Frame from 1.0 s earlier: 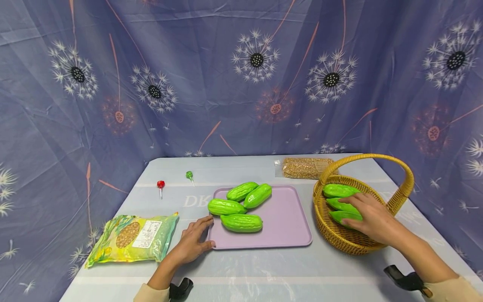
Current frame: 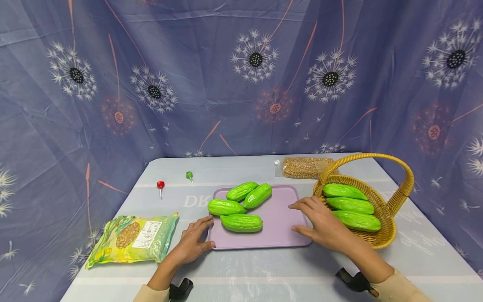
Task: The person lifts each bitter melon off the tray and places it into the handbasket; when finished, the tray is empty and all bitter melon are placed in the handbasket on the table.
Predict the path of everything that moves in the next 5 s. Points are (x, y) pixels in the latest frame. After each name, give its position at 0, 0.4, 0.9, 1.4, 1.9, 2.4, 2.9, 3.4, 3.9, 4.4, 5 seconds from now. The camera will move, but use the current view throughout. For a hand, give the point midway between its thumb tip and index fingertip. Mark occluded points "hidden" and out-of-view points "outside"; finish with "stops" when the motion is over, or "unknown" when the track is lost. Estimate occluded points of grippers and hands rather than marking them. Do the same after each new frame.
green bitter melon: (242, 223) (242, 223) (242, 223) (242, 223) (241, 223) (241, 223) (241, 224) (243, 224) (254, 220) (269, 216) (295, 212)
right hand: (293, 220) (271, 225) (258, 224) (249, 225) (244, 224) (242, 225) (243, 225) (246, 225) (258, 221) (274, 219) (301, 214)

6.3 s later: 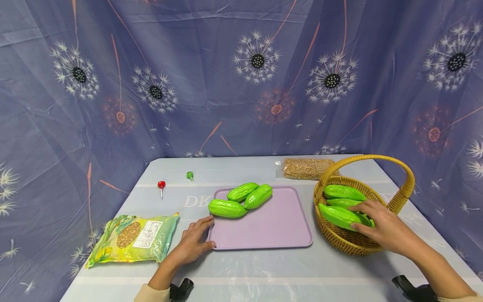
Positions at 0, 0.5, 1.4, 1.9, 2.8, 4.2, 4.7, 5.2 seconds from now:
green bitter melon: (343, 217) (351, 224) (354, 235) stops
right hand: (352, 220) (358, 228) (358, 239) (358, 239) (359, 240) (324, 217) (295, 217) (269, 216)

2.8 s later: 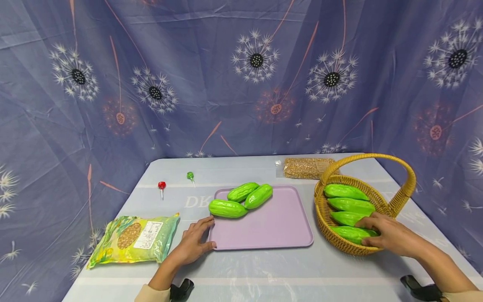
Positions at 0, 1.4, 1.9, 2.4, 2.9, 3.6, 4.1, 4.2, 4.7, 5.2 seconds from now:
right hand: (360, 239) (324, 217) (295, 217) (269, 216) (261, 209) (253, 201) (249, 199) (248, 200) (252, 207) (259, 205)

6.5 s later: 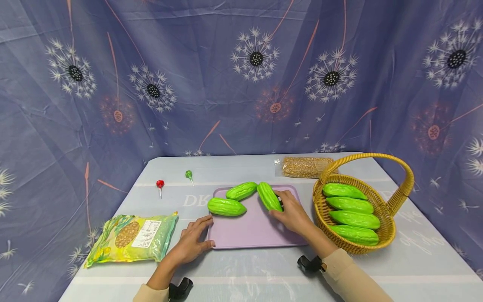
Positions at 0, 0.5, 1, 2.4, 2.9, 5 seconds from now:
green bitter melon: (269, 198) (278, 200) (298, 203) (343, 208) (337, 204) (327, 205)
right hand: (273, 202) (282, 205) (303, 209) (349, 215) (342, 208) (329, 209)

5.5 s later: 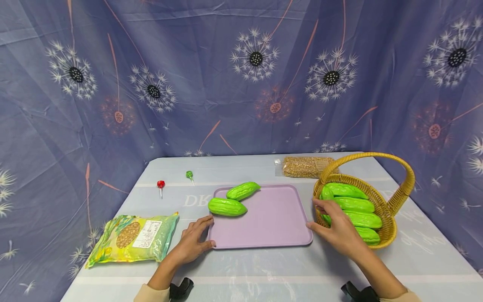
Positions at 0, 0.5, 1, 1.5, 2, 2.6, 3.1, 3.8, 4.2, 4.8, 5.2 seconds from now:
green bitter melon: (227, 207) (227, 207) (227, 207) (227, 207) (227, 207) (227, 206) (226, 206) (227, 207) (230, 207) (246, 208) (265, 209)
right hand: (311, 214) (289, 219) (265, 220) (248, 216) (238, 211) (230, 209) (228, 209) (230, 209) (235, 209) (252, 209) (271, 210)

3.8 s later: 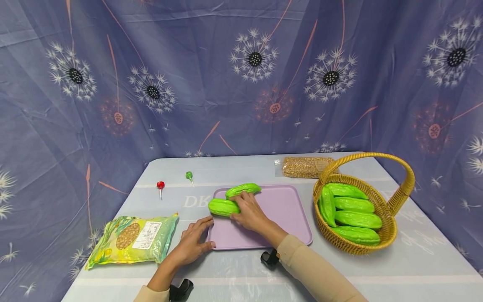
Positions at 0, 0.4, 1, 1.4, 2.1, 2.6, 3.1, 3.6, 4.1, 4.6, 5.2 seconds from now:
green bitter melon: (226, 207) (230, 208) (246, 208) (264, 209) (298, 206) (322, 203) (339, 199) (348, 193) (346, 187) stops
right hand: (230, 210) (235, 209) (251, 210) (271, 211) (307, 207) (332, 205) (349, 201) (359, 194) (357, 187) (359, 187) (360, 189)

